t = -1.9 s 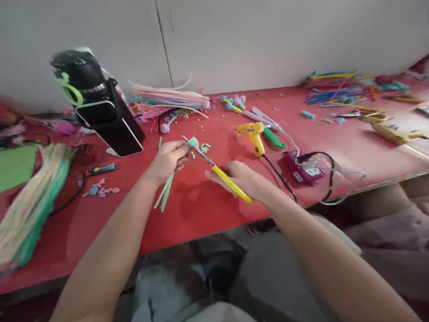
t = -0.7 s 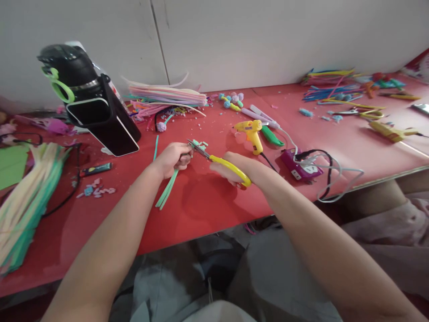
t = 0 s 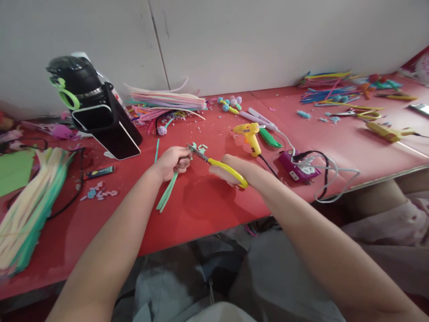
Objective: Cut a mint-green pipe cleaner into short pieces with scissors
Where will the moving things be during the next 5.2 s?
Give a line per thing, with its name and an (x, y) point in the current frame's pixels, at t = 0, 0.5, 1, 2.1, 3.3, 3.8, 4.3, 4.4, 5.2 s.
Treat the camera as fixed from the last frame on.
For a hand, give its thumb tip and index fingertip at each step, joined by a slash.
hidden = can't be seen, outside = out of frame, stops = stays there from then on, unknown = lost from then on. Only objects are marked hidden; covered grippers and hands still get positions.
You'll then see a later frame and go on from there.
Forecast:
yellow-handled scissors: (214, 162) (216, 154) (220, 145) (218, 169) (215, 161) (214, 160) (213, 163) (215, 160) (222, 143)
bunch of mint-green pipe cleaners: (174, 178) (173, 178) (180, 187) (171, 172) (175, 174) (175, 175) (173, 175) (173, 177) (179, 188)
left hand: (192, 151)/(190, 156) (193, 153)/(190, 159) (207, 166)/(204, 173) (180, 142)/(182, 152) (194, 151)/(192, 156) (193, 150)/(190, 155) (193, 153)/(189, 157) (193, 153)/(192, 160) (210, 167)/(204, 175)

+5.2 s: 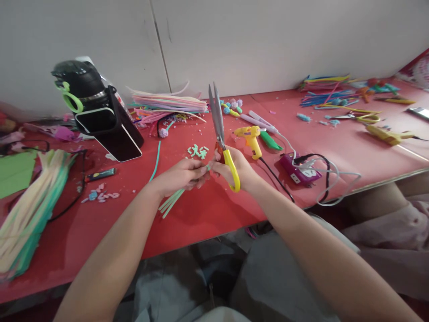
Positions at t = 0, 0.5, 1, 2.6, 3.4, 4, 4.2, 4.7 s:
yellow-handled scissors: (223, 146) (222, 163) (215, 171) (216, 168) (227, 147) (223, 172) (219, 172) (215, 174)
bunch of mint-green pipe cleaners: (181, 191) (171, 172) (176, 174) (174, 180) (182, 190) (171, 163) (175, 166) (178, 172)
left hand: (211, 170)/(206, 178) (182, 146)/(182, 156) (190, 149)/(191, 158) (196, 161)/(195, 168) (210, 169)/(207, 179) (180, 142)/(180, 152) (185, 146)/(186, 154) (194, 153)/(193, 163)
right hand: (209, 165)/(218, 159) (213, 173)/(234, 176) (208, 180)/(229, 181) (209, 173)/(225, 186) (210, 165)/(218, 160) (214, 181)/(235, 184) (210, 184)/(232, 186) (209, 183)/(229, 187)

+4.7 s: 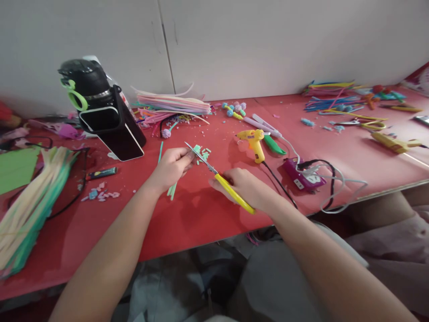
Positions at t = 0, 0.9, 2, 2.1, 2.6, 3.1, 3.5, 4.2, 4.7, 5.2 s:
yellow-handled scissors: (218, 176) (220, 166) (234, 145) (235, 144) (222, 173) (217, 173) (218, 175) (217, 173) (216, 172) (222, 165)
bunch of mint-green pipe cleaners: (180, 174) (178, 180) (191, 185) (191, 185) (174, 164) (179, 169) (180, 170) (175, 179) (174, 180) (178, 183)
left hand: (197, 155)/(196, 165) (197, 160)/(198, 167) (215, 172)/(211, 183) (213, 171)/(209, 182) (183, 144)/(186, 153) (192, 152)/(193, 160) (193, 152)/(193, 162) (196, 159)/(196, 165) (193, 161)/(194, 166) (199, 164)/(199, 172)
right hand: (211, 186)/(231, 190) (213, 171)/(221, 179) (215, 168)/(224, 166) (215, 165)/(225, 165) (213, 185)/(236, 187) (208, 185)/(233, 186) (209, 186)/(235, 187) (220, 184)/(229, 189) (222, 186)/(228, 191) (212, 171)/(227, 183)

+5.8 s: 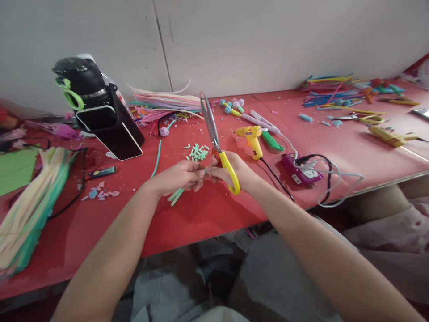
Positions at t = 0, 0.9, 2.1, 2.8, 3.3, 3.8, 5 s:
yellow-handled scissors: (220, 151) (225, 162) (215, 171) (218, 168) hidden hidden (227, 150)
bunch of mint-green pipe cleaners: (182, 189) (174, 161) (180, 164) (179, 176) (178, 176) (178, 176) (185, 145)
left hand: (209, 175)/(207, 179) (183, 146)/(186, 154) (190, 151)/(188, 160) (194, 158)/(193, 163) (192, 158)/(193, 162) (194, 159)/(195, 165) (188, 147)/(187, 156)
right hand: (205, 171)/(216, 164) (215, 173)/(238, 176) (205, 182)/(229, 185) (218, 179)/(229, 190) unknown

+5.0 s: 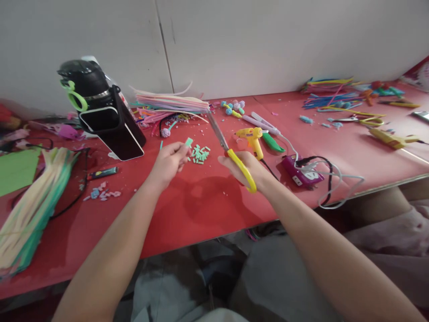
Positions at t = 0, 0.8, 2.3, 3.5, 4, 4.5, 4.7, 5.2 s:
yellow-handled scissors: (229, 151) (216, 171) (216, 173) (227, 149) (222, 169) (216, 168) stops
bunch of mint-green pipe cleaners: (187, 146) (192, 146) (183, 171) (206, 163) (182, 139) (191, 144) (192, 145) (191, 155)
left hand: (190, 148)/(189, 157) (193, 150)/(192, 159) (195, 160)/(193, 165) (206, 164)/(203, 174) (184, 143)/(184, 151) (191, 147)/(191, 157) (192, 149)/(191, 159) (194, 156)/(192, 162)
right hand: (217, 162)/(235, 170) (211, 179)/(228, 185) (212, 181)/(216, 181) (211, 162)/(227, 162) (213, 178)/(238, 178) (208, 177)/(233, 178) (210, 179)/(232, 183) (219, 177)/(230, 184)

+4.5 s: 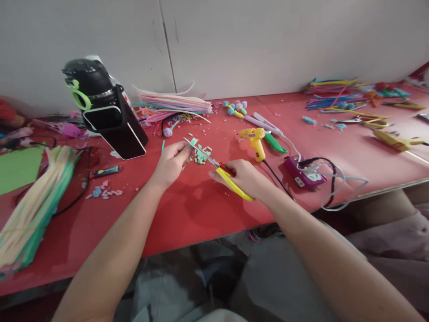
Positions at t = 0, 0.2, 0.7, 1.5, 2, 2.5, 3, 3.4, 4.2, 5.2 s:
yellow-handled scissors: (218, 168) (219, 170) (218, 167) (225, 162) (227, 169) (218, 170) (218, 170) (218, 170) (217, 172) (262, 176)
bunch of mint-green pipe cleaners: (192, 143) (193, 144) (193, 155) (191, 153) (188, 142) (195, 149) (197, 150) (197, 149) (197, 157) hidden
left hand: (193, 147)/(193, 156) (194, 149)/(193, 158) (195, 155)/(193, 161) (193, 155)/(195, 162) (189, 145)/(192, 152) (195, 152)/(196, 160) (198, 154)/(202, 159) (198, 154)/(199, 160) (202, 158)/(197, 166) (188, 154)/(191, 163)
right hand: (209, 177)/(235, 178) (211, 179)/(233, 183) (220, 177)/(231, 184) (214, 171)/(237, 179) (218, 177)/(239, 181) (209, 177)/(230, 183) (207, 177)/(230, 183) (208, 177)/(230, 184) (217, 179)/(229, 190) (259, 174)/(274, 183)

